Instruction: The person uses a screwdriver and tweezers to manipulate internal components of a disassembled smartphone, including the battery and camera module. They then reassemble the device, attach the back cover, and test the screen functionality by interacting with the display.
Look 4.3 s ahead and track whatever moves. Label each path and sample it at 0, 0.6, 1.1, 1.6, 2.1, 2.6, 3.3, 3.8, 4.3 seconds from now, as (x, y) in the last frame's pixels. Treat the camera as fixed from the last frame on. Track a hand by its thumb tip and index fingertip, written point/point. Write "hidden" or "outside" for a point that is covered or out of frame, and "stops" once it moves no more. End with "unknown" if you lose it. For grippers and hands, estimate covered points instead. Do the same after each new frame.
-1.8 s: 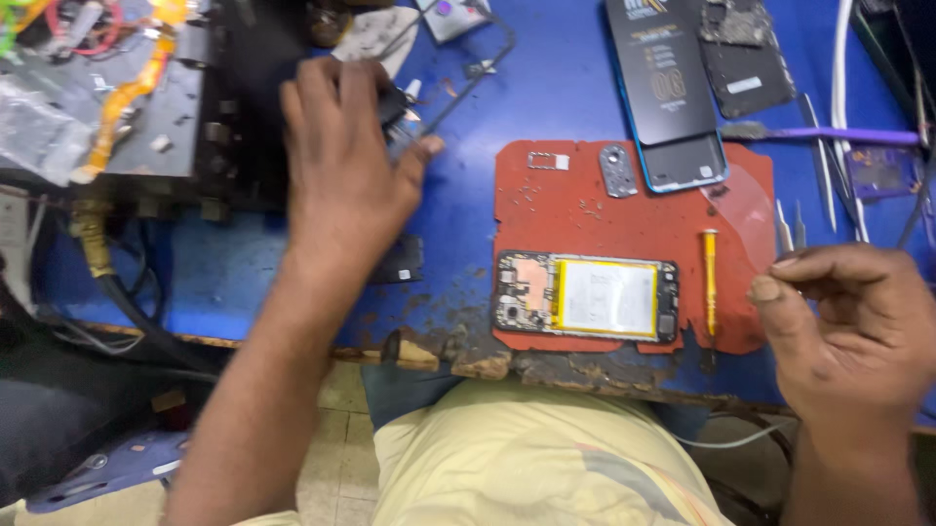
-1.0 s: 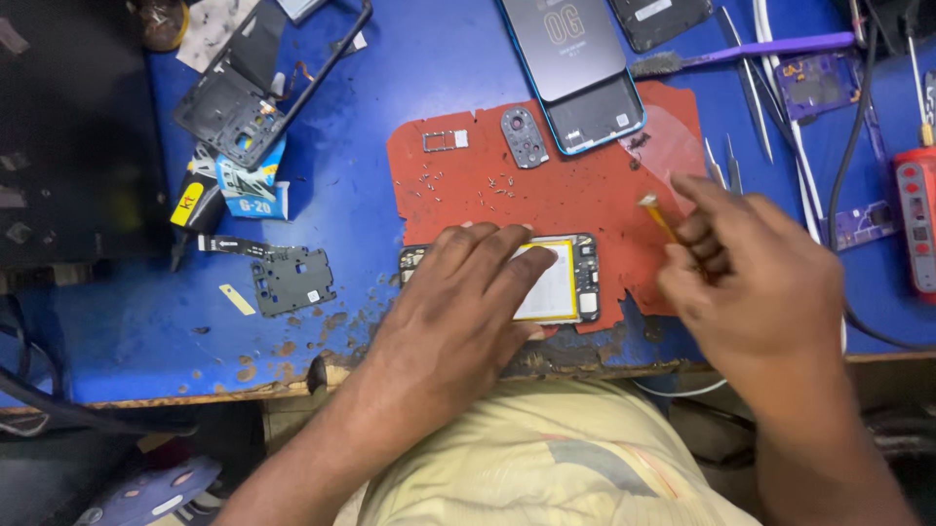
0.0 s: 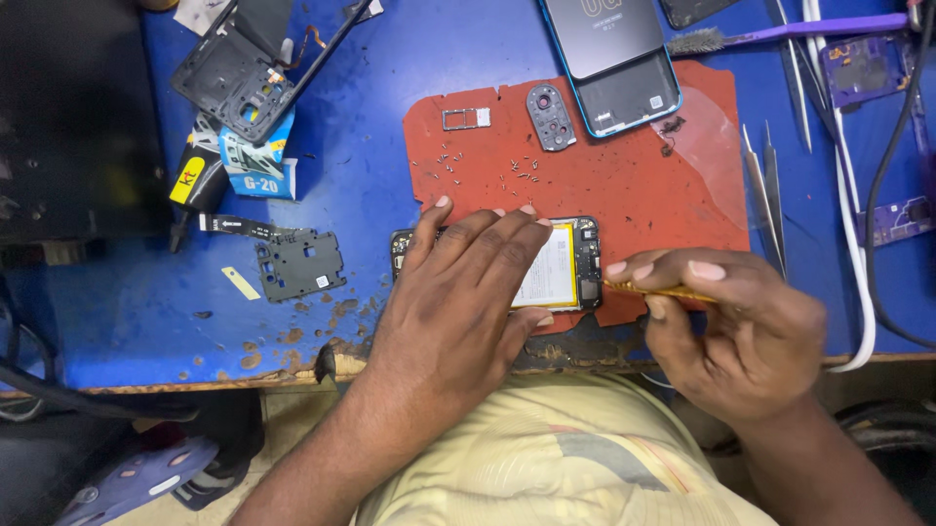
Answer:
opened smartphone with yellow-edged battery: (496, 266) (498, 270) (500, 270) (498, 268) (494, 274) (492, 275) (495, 275) (490, 278) (507, 282)
gold precision screwdriver: (665, 292) (631, 284) (612, 285) (606, 283) (600, 281) (594, 278) (602, 286) (668, 291) (637, 267)
left hand: (538, 321)/(538, 222) (539, 323)/(539, 226) (537, 325)/(540, 226) (548, 328)/(541, 246) (538, 310)/(550, 276) (537, 309)/(544, 282) (545, 303)/(546, 282) (544, 293)/(553, 271) (496, 227)/(503, 204)
right hand: (653, 299)/(684, 266) (628, 283)/(665, 253) (610, 292)/(647, 269) (623, 289)/(596, 273) (626, 278)/(610, 270) (623, 273)/(607, 244) (622, 289)/(622, 267) (649, 273)/(681, 240) (641, 261)/(650, 226)

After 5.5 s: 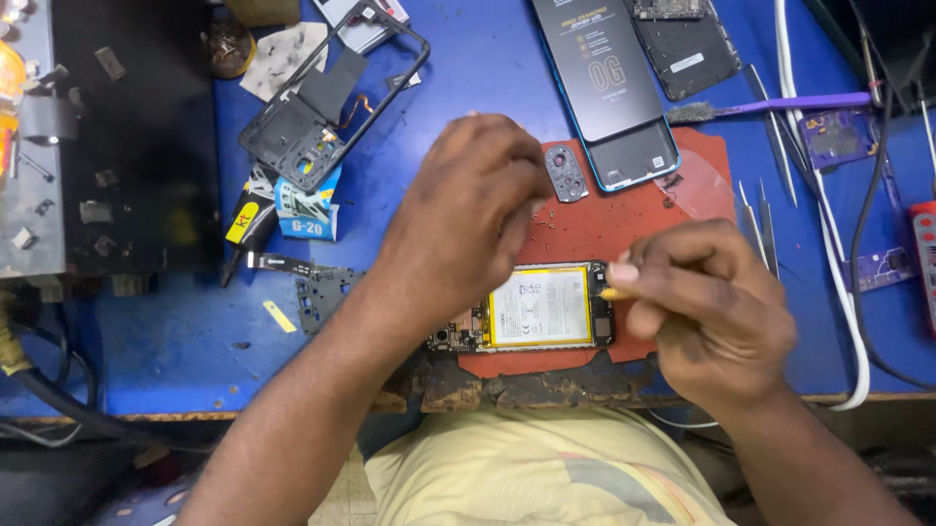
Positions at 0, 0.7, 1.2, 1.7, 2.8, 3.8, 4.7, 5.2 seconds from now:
opened smartphone with yellow-edged battery: (515, 307) (515, 307) (515, 307) (515, 307) (539, 298) (530, 290) (525, 297) (523, 302)
gold precision screwdriver: (611, 294) (624, 290) (718, 290) (716, 258) (703, 237) (708, 232) stops
left hand: (525, 206)/(543, 192) (564, 263)/(582, 246) (587, 255)/(591, 242) (541, 178)/(539, 165) (588, 280)/(607, 264) (603, 331)/(600, 243) (585, 292)/(611, 263) (592, 288)/(624, 257)
right hand: (629, 286)/(621, 262) (653, 292)/(640, 260) (700, 274)/(735, 244) (735, 251)/(717, 221) (678, 279)/(675, 238) (678, 291)/(673, 246) (674, 284)/(683, 244) (671, 284)/(683, 238)

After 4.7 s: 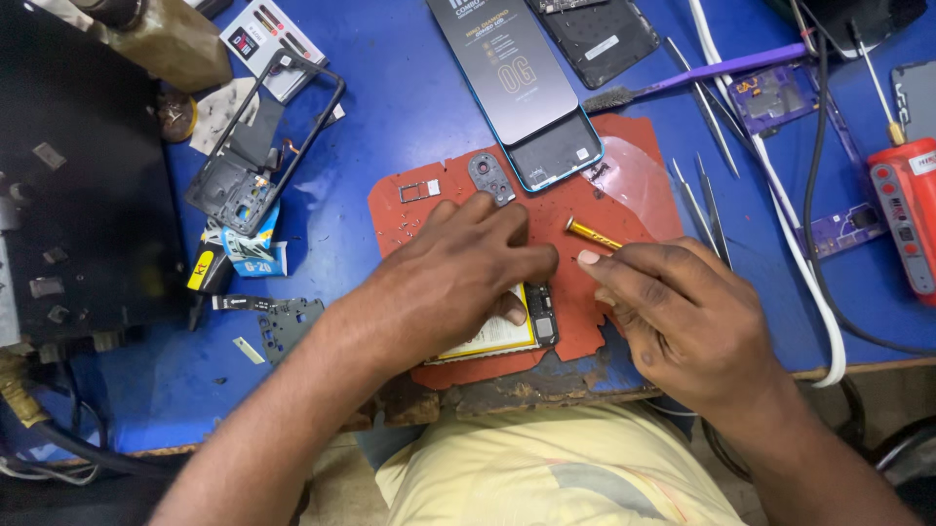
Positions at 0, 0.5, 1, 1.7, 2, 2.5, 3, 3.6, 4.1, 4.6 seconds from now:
gold precision screwdriver: (614, 244) (615, 245) (621, 255) (547, 260) stops
steel tweezers: (706, 225) (706, 225) (706, 225) (706, 225) (761, 239) (737, 312) (655, 235) (608, 206) (675, 296) (664, 330)
small black loudspeaker module: (543, 314) (544, 316) (445, 149) (435, 130) stops
left hand: (518, 311)/(539, 279) (526, 306)/(557, 270) (408, 154)/(396, 150) (425, 200)/(420, 158) (510, 372)/(490, 264) (509, 383)/(504, 310) (500, 369)/(508, 318) (499, 365)/(510, 318) (513, 376)/(504, 308) (514, 373)/(502, 304)
right hand: (608, 292)/(593, 257) (605, 292)/(592, 250) (610, 293)/(601, 256) (697, 217)/(724, 189) (768, 185)/(763, 199) (678, 321)/(661, 302) (600, 291)/(603, 255) (589, 265)/(585, 244) (611, 314)/(632, 295) (583, 323)/(614, 302)

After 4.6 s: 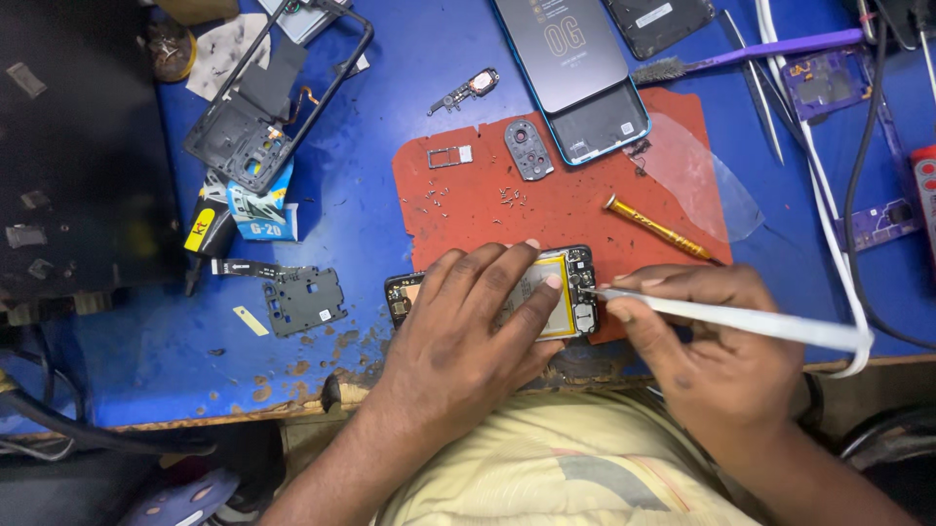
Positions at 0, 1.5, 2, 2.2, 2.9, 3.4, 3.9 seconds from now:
opened smartphone with yellow-edged battery: (493, 301) (500, 303) (496, 305) (496, 303) (505, 306) stops
steel tweezers: (731, 317) (713, 253) (711, 252) (749, 261) (750, 329) (754, 326) (813, 342)
left hand: (550, 356)/(547, 282) (554, 361)/(550, 286) (551, 361)/(552, 287) (551, 361)/(549, 287) (559, 364)/(548, 280) (561, 365)/(552, 279) (563, 368)/(589, 296)
right hand: (627, 307)/(666, 286) (647, 263)/(663, 245) (645, 259)/(665, 238) (665, 253)/(696, 240) (648, 316)/(680, 296) (651, 315)/(676, 304) (702, 321)/(721, 303)

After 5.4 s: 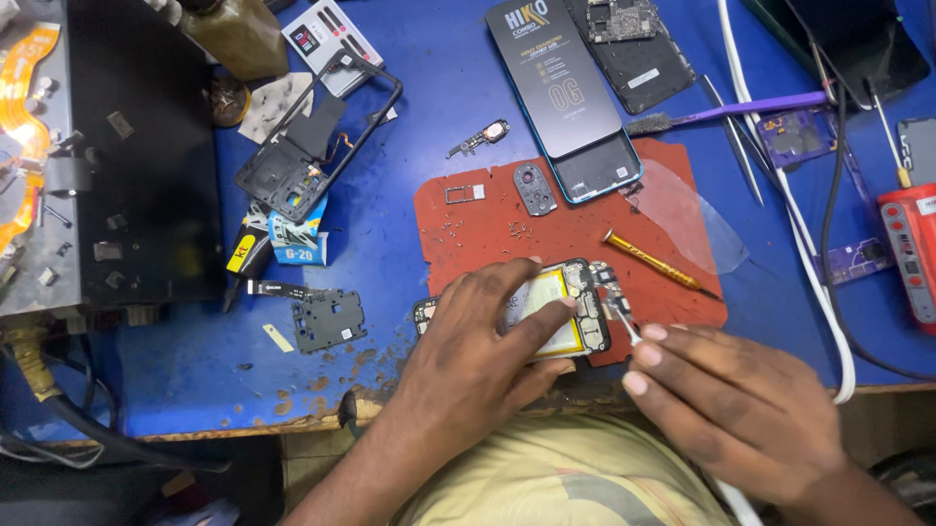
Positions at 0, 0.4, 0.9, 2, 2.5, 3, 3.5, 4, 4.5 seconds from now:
opened smartphone with yellow-edged battery: (512, 319) (496, 315) (494, 413) (494, 413) (494, 413) (494, 413) (494, 413) (494, 413) (504, 313)
steel tweezers: (665, 392) (785, 295) (721, 347) (599, 452) (636, 496) (647, 410) (659, 319) (671, 221) (763, 223)
small charging circuit board: (611, 292) (632, 312) (529, 388) (484, 446) (446, 440) (180, 231) (65, 219) hidden hidden
left hand: (563, 371)/(567, 304) (556, 363)/(560, 288) (540, 390)/(538, 376) (503, 454)/(503, 434) (465, 433)/(461, 423) (191, 220)/(186, 218) (79, 314)/(73, 309) (355, 384)/(319, 349) (508, 368)/(465, 253)
right hand: (661, 402)/(648, 376) (730, 292)/(739, 295) (669, 352)/(673, 345) (571, 466)/(585, 450) (621, 478)/(608, 452) (528, 362)/(525, 333) (524, 305)/(523, 279) (681, 256)/(675, 223) (802, 266)/(812, 244)

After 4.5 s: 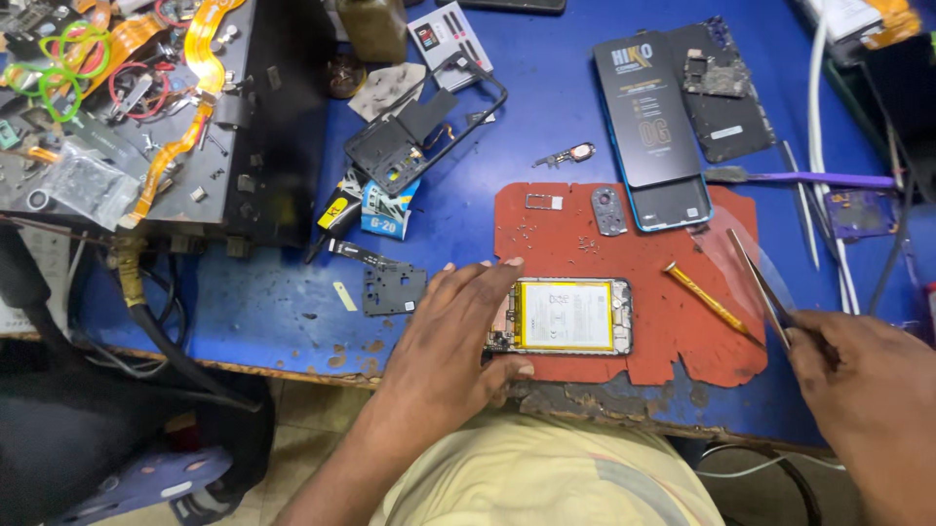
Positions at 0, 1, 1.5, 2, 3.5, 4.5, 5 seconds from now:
opened smartphone with yellow-edged battery: (547, 316) (551, 313) (528, 284) (529, 281) (642, 271) (731, 132) (531, 16)
steel tweezers: (763, 289) (726, 277) stops
left hand: (528, 368)/(515, 261) (529, 367)/(509, 276) (521, 333)/(532, 293) (527, 323)/(548, 301) (431, 304)/(452, 272) (456, 322)/(476, 302) (475, 324)/(486, 299)
right hand: (790, 333)/(801, 315) (586, 372)/(594, 282) (549, 350)/(609, 295) (547, 362)/(597, 286) (741, 346)/(624, 304) (765, 242)/(776, 174) (563, 88)/(565, 26)

